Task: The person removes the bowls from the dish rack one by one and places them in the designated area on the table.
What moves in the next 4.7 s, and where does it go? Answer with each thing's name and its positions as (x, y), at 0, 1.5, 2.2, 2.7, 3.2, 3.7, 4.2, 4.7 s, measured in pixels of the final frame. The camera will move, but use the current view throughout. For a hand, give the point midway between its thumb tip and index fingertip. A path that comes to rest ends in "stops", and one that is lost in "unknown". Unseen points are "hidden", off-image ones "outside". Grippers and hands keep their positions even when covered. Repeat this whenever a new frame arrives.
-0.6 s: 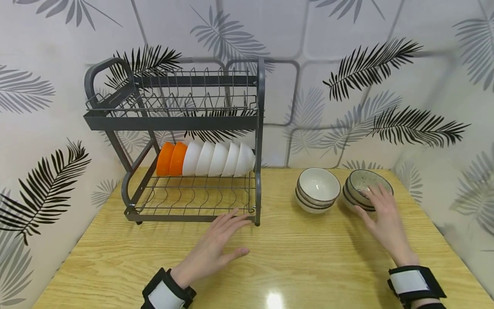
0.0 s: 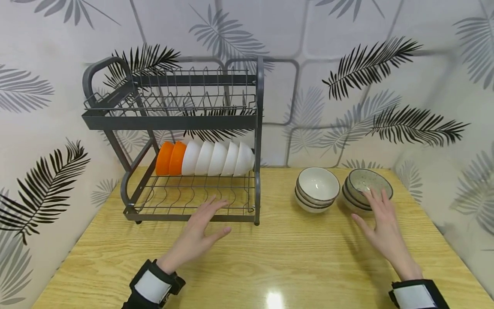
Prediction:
left hand: (232, 210) (172, 160) (168, 155) (170, 154) (169, 157) (162, 156) (158, 155) (159, 160)
right hand: (350, 199) (353, 204) (338, 211) stops

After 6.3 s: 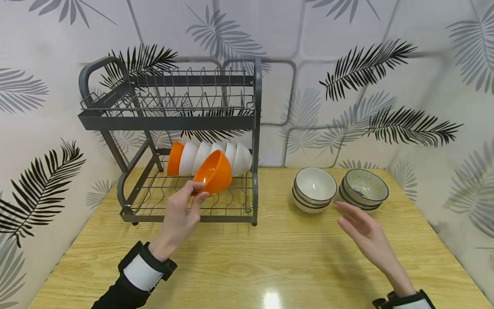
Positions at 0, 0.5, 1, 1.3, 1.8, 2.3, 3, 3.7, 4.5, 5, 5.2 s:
orange bowl: (214, 173) (234, 186) (257, 198) (268, 207) (273, 211) (276, 214) (300, 223) (314, 230) (317, 233) stops
left hand: (212, 190) (235, 205) (253, 218) (258, 223) (262, 225) stops
right hand: (332, 207) (327, 207) (311, 206) (295, 213) (280, 229) (282, 231) (302, 242) (315, 246) (319, 250) (318, 249) (314, 245)

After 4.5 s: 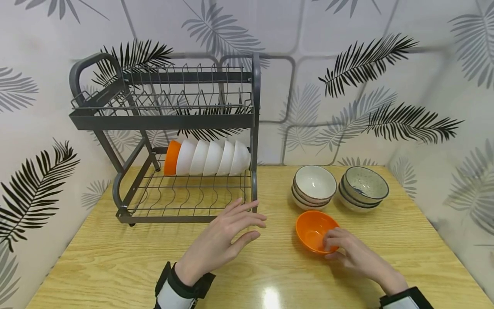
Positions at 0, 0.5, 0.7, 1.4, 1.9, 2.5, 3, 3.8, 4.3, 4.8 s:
left hand: (262, 224) (263, 225) (263, 223) (238, 202) (219, 187) (198, 169) (182, 156) (176, 152) (177, 154) (172, 154)
right hand: (319, 249) (318, 248) (314, 244) stops

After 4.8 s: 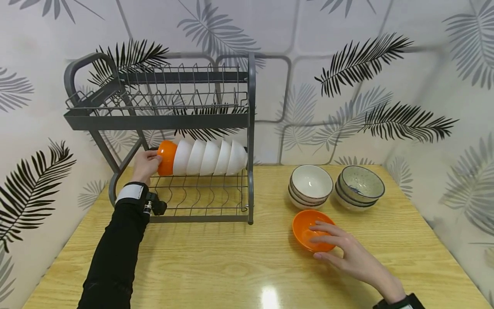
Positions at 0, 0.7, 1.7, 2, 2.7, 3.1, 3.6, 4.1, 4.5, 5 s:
orange bowl: (167, 158) (161, 158) (159, 153) (168, 157) (198, 171) (217, 181) (232, 187) (250, 196) (270, 209) (284, 220)
left hand: (168, 154) (160, 155) (159, 156) (167, 161) (194, 177) (213, 189) (230, 198) (248, 211) (264, 225) (277, 235)
right hand: (307, 241) (308, 242) (309, 241) (308, 239) (300, 226) (290, 217) (286, 212) (292, 198) (295, 197) (296, 203)

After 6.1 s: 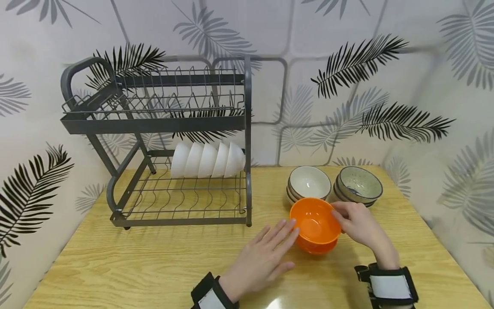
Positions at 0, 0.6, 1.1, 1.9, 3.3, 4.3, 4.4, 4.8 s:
left hand: (294, 239) (295, 242) (294, 244) (292, 240) (245, 199) (197, 169) (194, 166) (186, 157)
right hand: (323, 206) (323, 211) (324, 216) (324, 203) (312, 194) (307, 194) stops

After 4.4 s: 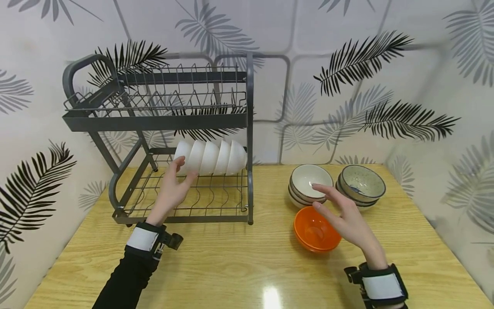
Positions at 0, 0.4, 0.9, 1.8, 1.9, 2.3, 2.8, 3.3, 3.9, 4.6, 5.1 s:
white bowl: (182, 154) (182, 154) (182, 154) (183, 157) (182, 157) (179, 154) (177, 149) (187, 153) (206, 174) (232, 193) (250, 204)
left hand: (196, 164) (188, 155) (190, 152) (188, 158) (187, 157) (185, 153) (182, 151) (192, 161) (208, 184) (235, 206) (253, 218)
right hand: (309, 192) (309, 192) (309, 193) (309, 193) (309, 193) (308, 193) (307, 194) (307, 194) (307, 194) (298, 199) (284, 209)

